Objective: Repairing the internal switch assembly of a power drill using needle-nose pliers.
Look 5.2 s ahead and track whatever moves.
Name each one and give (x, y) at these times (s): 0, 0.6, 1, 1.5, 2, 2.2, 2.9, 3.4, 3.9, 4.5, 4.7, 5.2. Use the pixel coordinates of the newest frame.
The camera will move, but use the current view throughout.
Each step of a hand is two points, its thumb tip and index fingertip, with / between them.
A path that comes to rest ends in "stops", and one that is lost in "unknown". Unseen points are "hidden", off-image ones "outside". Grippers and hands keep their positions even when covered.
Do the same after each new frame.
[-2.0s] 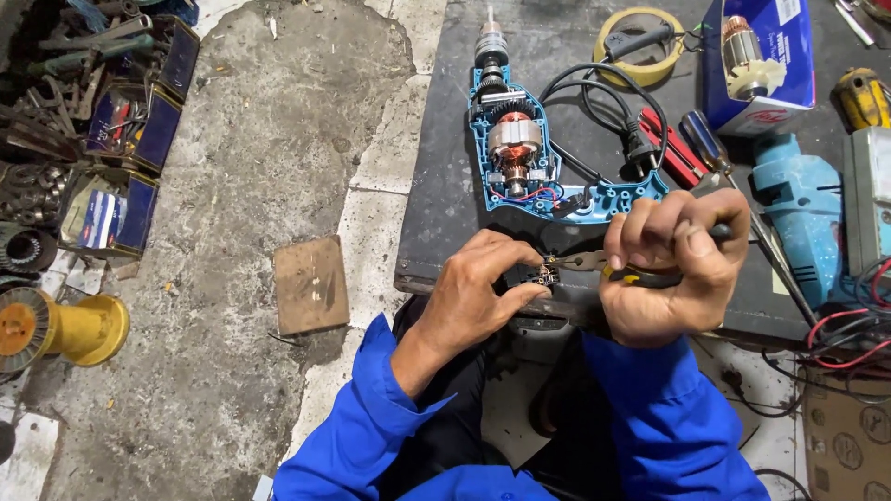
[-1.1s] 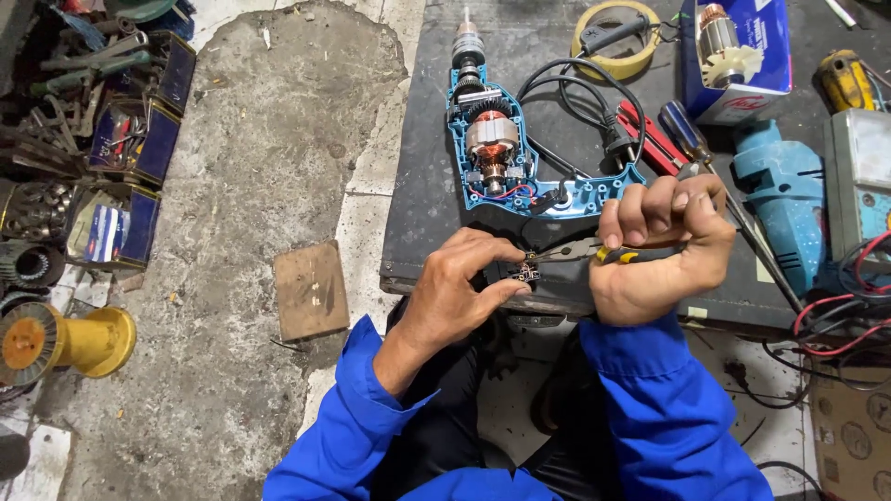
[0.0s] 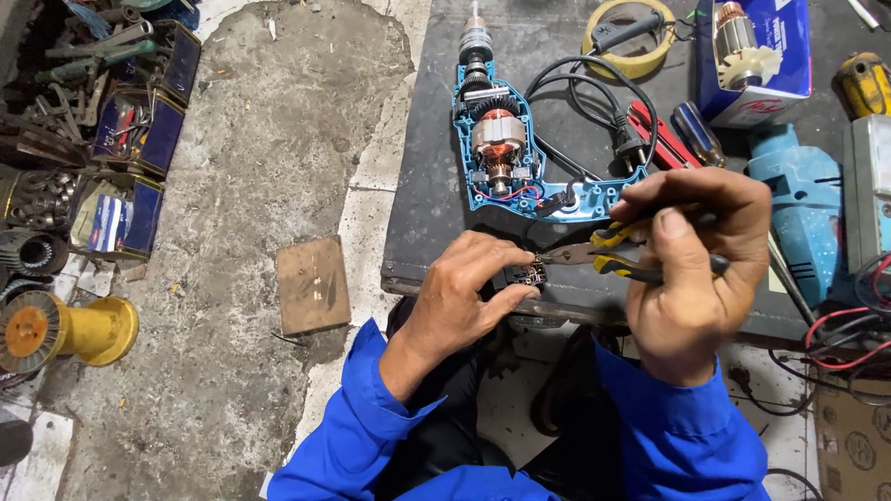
yellow-handled needle-nose pliers: (615, 252) (637, 264) (632, 263) (631, 264) (629, 264) (630, 265) (628, 268) (625, 272) (625, 277) (624, 249) (616, 252) (609, 251)
left hand: (537, 289)/(528, 259) (519, 282)/(516, 243) (518, 282)/(516, 247) (520, 281)/(519, 247) (521, 282)/(520, 247) (521, 281)/(520, 247) (523, 286)/(518, 257) (522, 290)/(518, 261) (521, 290)/(516, 262) (534, 277)/(524, 243) stops
right hand: (669, 214)/(681, 183) (730, 251)/(739, 220) (726, 248)/(733, 219) (722, 250)/(733, 217) (720, 249)/(730, 219) (718, 252)/(732, 219) (717, 256)/(727, 225) (710, 262)/(724, 239) (705, 268)/(721, 248) (701, 222)/(711, 195) (687, 225)/(697, 192) (679, 222)/(687, 194)

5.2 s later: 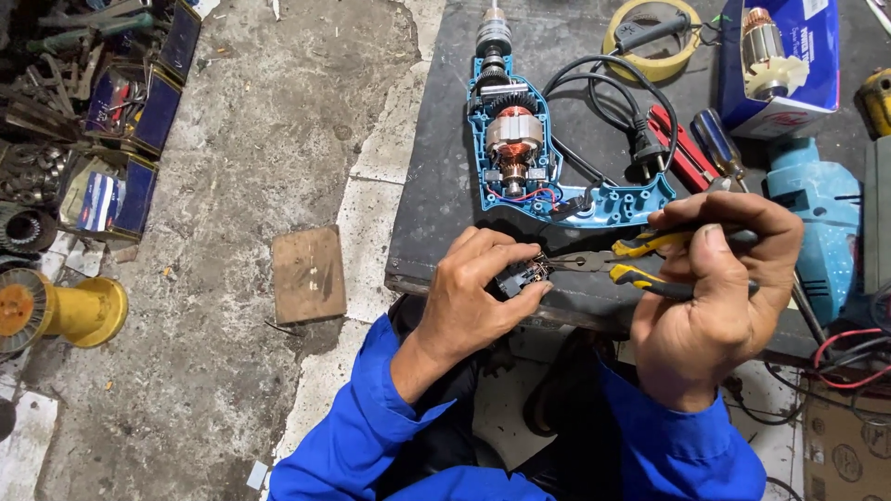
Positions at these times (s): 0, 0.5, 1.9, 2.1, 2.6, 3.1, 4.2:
yellow-handled needle-nose pliers: (629, 262) (630, 265) (608, 277) (606, 279) (585, 287) (600, 282) (610, 286)
right hand: (707, 236)/(716, 207) (716, 244)/(727, 213) (662, 270)/(664, 247) (674, 282)/(654, 259) (637, 298)/(623, 295) (691, 275)/(663, 275) (699, 276)/(674, 279)

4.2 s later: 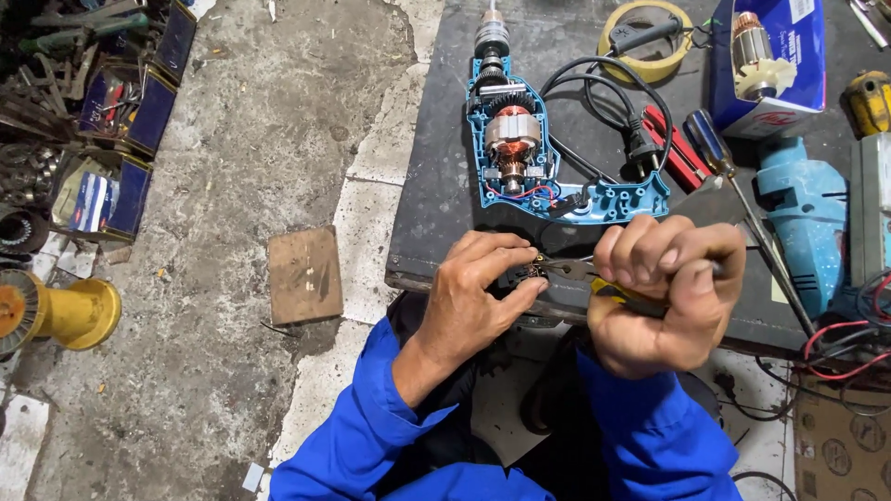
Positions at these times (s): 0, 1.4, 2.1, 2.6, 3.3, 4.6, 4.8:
yellow-handled needle-nose pliers: (610, 277) (554, 284) (550, 289) (547, 288) (553, 287) stops
right hand: (695, 266)/(670, 270) (602, 311)/(608, 304) (581, 325)/(587, 319) (576, 325)/(585, 320) (592, 320)/(597, 314) (587, 300)/(596, 301) (593, 297)/(600, 297)

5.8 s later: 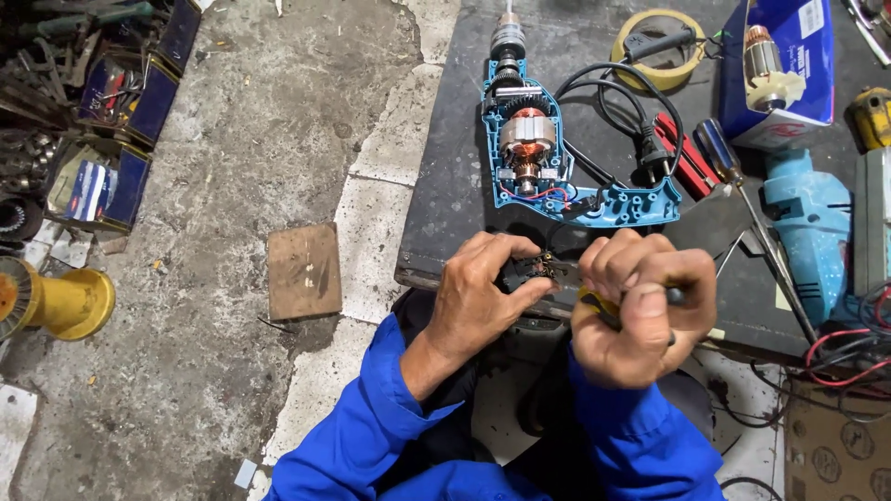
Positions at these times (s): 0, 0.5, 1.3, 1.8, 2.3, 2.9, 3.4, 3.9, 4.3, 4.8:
yellow-handled needle-nose pliers: (596, 285) (620, 281) (589, 294) (583, 291) (584, 292) (599, 296) (606, 295) (614, 295) stops
left hand: (553, 283)/(532, 254) (556, 284)/(539, 260) (548, 280)/(537, 261) (548, 281)/(540, 260) (550, 281)/(540, 260) (552, 284)/(540, 260) (554, 288)/(544, 260) (555, 289)/(550, 258) (554, 288)/(550, 259) (539, 267)/(551, 256)
right hand: (642, 282)/(636, 289) (700, 267)/(682, 281) (622, 305)/(622, 307) (613, 300)/(618, 303) (622, 300)/(625, 304) (645, 302)/(643, 307) (652, 311)/(648, 310) (660, 317)/(652, 315) stops

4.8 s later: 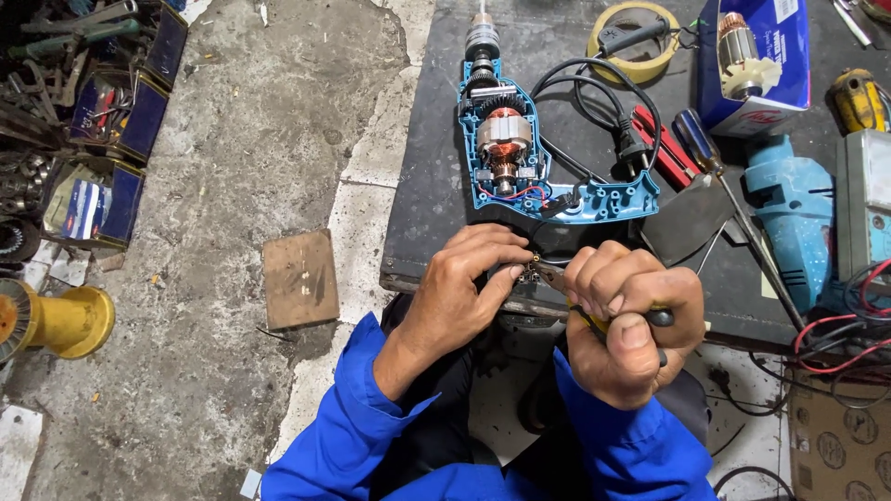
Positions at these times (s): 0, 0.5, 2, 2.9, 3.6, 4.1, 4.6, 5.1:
yellow-handled needle-nose pliers: (583, 298) (584, 297) (589, 289) (570, 297) (615, 281) (652, 261) (681, 245) (666, 250)
left hand: (520, 267)/(531, 255) (525, 268)/(530, 257) (517, 264)/(527, 259) (515, 266)/(528, 259) (515, 265)/(530, 259) (513, 267)/(528, 261) (511, 269)/(527, 257) (518, 287)/(521, 235)
right hand: (624, 317)/(620, 313) (626, 315)/(618, 311) (652, 306)/(634, 286) (599, 308)/(593, 305) (689, 323)/(687, 295) (615, 282)/(608, 273) (574, 277)/(587, 246) (540, 273)/(533, 252)

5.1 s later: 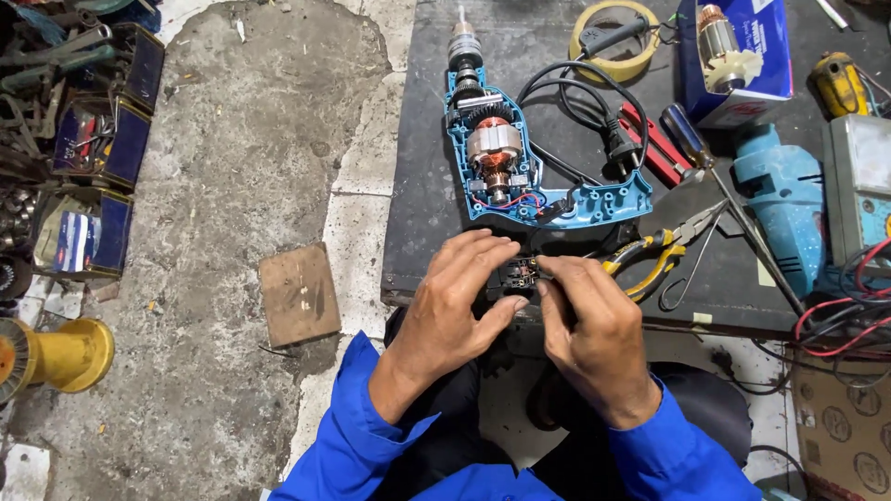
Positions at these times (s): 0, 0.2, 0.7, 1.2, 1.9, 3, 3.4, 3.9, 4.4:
small black drill switch assembly: (518, 274) (519, 275) (525, 265) hidden hidden (535, 292) (536, 287) (536, 287) (544, 285)
left hand: (522, 295)/(521, 243) (514, 291)/(519, 251) (517, 280)/(522, 250) (555, 286)/(572, 259) (561, 288)/(578, 260) (523, 307)/(542, 272) (513, 293)/(538, 263) (513, 291)/(535, 263) (520, 294)/(543, 262)
right hand: (542, 279)/(534, 259) (538, 281)/(533, 258) (548, 287)/(544, 252) (565, 280)/(552, 237) (574, 281)/(561, 247) (599, 277)/(588, 257) (596, 281)/(596, 272) (579, 286)/(578, 275) (570, 284)/(568, 273)

